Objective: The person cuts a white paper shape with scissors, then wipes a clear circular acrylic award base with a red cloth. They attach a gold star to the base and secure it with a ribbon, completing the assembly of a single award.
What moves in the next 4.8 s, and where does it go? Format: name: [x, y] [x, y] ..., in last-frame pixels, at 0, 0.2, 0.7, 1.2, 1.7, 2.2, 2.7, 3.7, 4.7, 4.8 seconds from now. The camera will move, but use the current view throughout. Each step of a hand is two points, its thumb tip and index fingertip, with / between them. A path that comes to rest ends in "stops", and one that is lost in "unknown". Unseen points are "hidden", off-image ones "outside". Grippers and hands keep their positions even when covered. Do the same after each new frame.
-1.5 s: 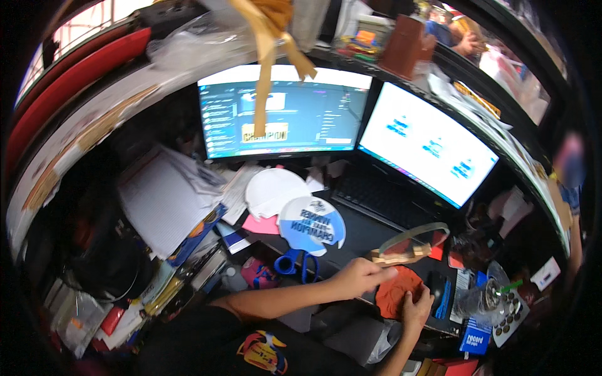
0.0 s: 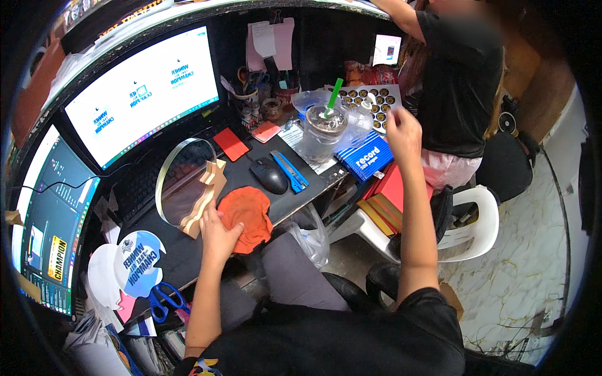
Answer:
orange-red cloth with black backing: [246, 218] [247, 220] [341, 187] [373, 167] [378, 138] [378, 138] [376, 138] [373, 126] stops
clear plastic pump bottle: [360, 118] [360, 118] [359, 132] [360, 122] hidden hidden hidden [350, 148] hidden hidden
left hand: [239, 226]/[217, 201] [237, 226]/[228, 210] [323, 192]/[334, 175] [348, 149]/[375, 143] [358, 112]/[378, 107] [360, 118]/[379, 111] [362, 121]/[379, 113] [360, 120]/[371, 114] [361, 107]/[380, 104] [361, 109]/[379, 107]
right hand: [386, 114]/[390, 117] [362, 90]/[368, 88] [357, 99]/[367, 105] [351, 89]/[358, 113] [349, 102]/[356, 110] [340, 95]/[349, 109] [340, 91]/[348, 107] [343, 93]/[356, 105] stops

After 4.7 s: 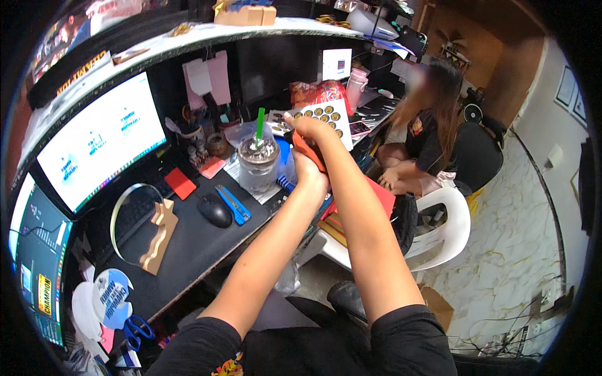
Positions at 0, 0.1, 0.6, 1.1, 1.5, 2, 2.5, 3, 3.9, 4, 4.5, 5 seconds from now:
right hand: [281, 117]/[295, 130] [284, 117]/[294, 131] [283, 117]/[294, 133] [281, 116]/[295, 126] [280, 117]/[293, 128] [283, 113]/[296, 126] [284, 110]/[291, 130] [285, 107]/[289, 127] [280, 121]/[297, 134] [278, 125]/[299, 134] [278, 123]/[298, 133] [287, 116]/[308, 125]

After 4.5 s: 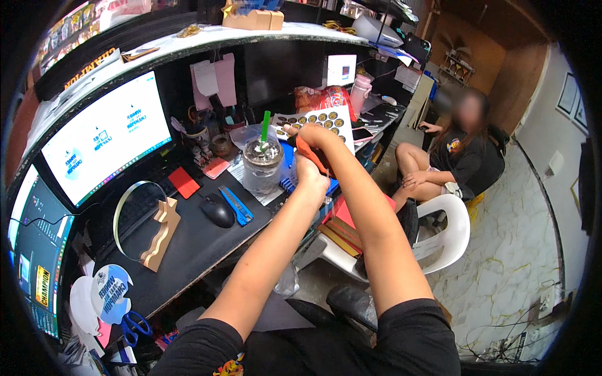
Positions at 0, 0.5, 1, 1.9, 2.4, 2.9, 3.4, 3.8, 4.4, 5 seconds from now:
orange-red cloth with black backing: [311, 155] [317, 149] [314, 151] [319, 182] [339, 225] [275, 248] [336, 248] [362, 288] [298, 238] [192, 207]
left hand: [301, 138]/[316, 131] [306, 137]/[319, 131] [304, 140]/[318, 133] [296, 158]/[322, 150] [328, 193]/[347, 197] [312, 194]/[327, 201] [339, 222]/[340, 215] [366, 291]/[369, 279] [301, 205]/[300, 211] [110, 219]/[121, 213]
right hand: [283, 127]/[302, 137] [292, 120]/[312, 130] [289, 121]/[307, 133] [329, 90]/[327, 104] [337, 206]/[336, 200] [283, 264]/[294, 253] [388, 202]/[371, 201] [371, 196]/[362, 192] [323, 227]/[302, 210] [208, 185]/[192, 188]

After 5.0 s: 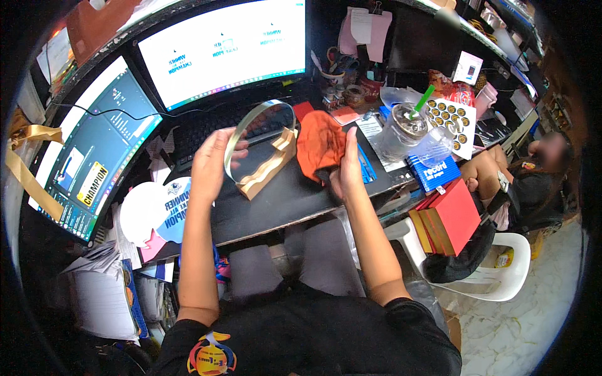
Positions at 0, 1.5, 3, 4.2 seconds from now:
orange-red cloth with black backing: [320, 147] [229, 168] [284, 134] [285, 152]
left hand: [225, 129]/[236, 127] [229, 105]/[256, 103] [252, 116]/[266, 101] [253, 116]/[267, 101]
right hand: [349, 131]/[325, 127] [242, 187]/[236, 172] [278, 152]/[285, 139] [282, 163]/[288, 146]

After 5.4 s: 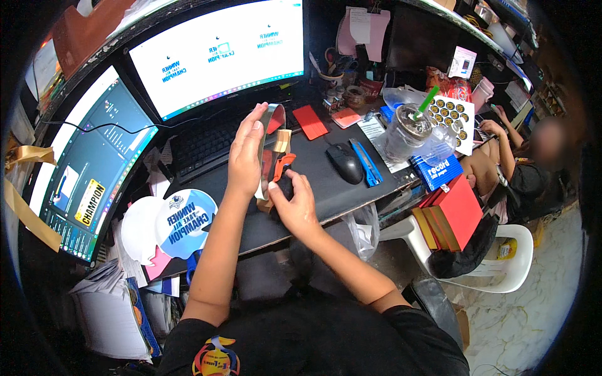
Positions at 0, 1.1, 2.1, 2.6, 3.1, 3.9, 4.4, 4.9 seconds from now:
orange-red cloth with black backing: [283, 176] [290, 103] [239, 135] [271, 184] [289, 163] [282, 164] [282, 163] [260, 152]
clear round acrylic award with wooden base and gold star: [273, 155] [271, 156] [259, 153] [261, 147] [251, 149] [266, 144] [268, 144] [266, 139]
left hand: [256, 122]/[266, 106] [255, 125]/[264, 108] [207, 124]/[229, 116] [251, 90]/[262, 102] [228, 109]/[227, 117] [244, 93]/[256, 98] [248, 93]/[260, 96] [235, 88]/[257, 89]
right hand: [274, 187]/[288, 172] [289, 123]/[293, 106] [239, 143]/[242, 136] [247, 209]/[241, 197] [286, 175]/[285, 157] [259, 180]/[253, 156] [254, 175]/[244, 156] [248, 155]/[242, 133]

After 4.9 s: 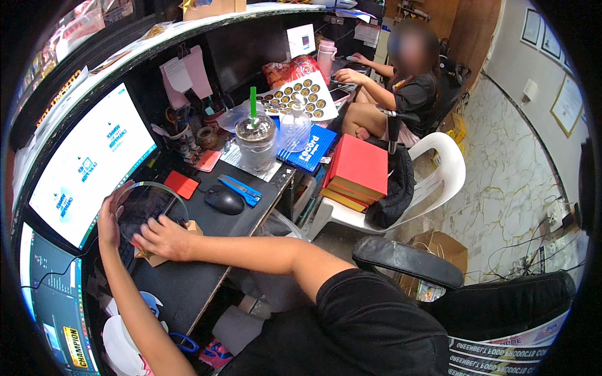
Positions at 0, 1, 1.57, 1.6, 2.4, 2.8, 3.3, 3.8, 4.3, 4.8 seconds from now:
orange-red cloth with black backing: [155, 235] [123, 194] [125, 198] [125, 198] [172, 244] [173, 226] [155, 195] [139, 188] [131, 207] [138, 240]
left hand: [110, 194]/[126, 185] [120, 174]/[133, 175] [125, 173]/[135, 177] [126, 171]/[135, 175] [133, 171]/[137, 176] [134, 178]/[141, 174] [131, 181]/[142, 173] [121, 181]/[139, 177] [112, 178]/[136, 176] [115, 171]/[136, 175]
right hand: [149, 243]/[133, 229] [136, 223]/[125, 215] [134, 219]/[122, 211] [136, 221]/[122, 215] [173, 235]/[155, 232] [180, 226]/[163, 226] [174, 204]/[154, 202] [158, 188]/[139, 186] [145, 218]/[129, 212] [148, 243]/[138, 236]

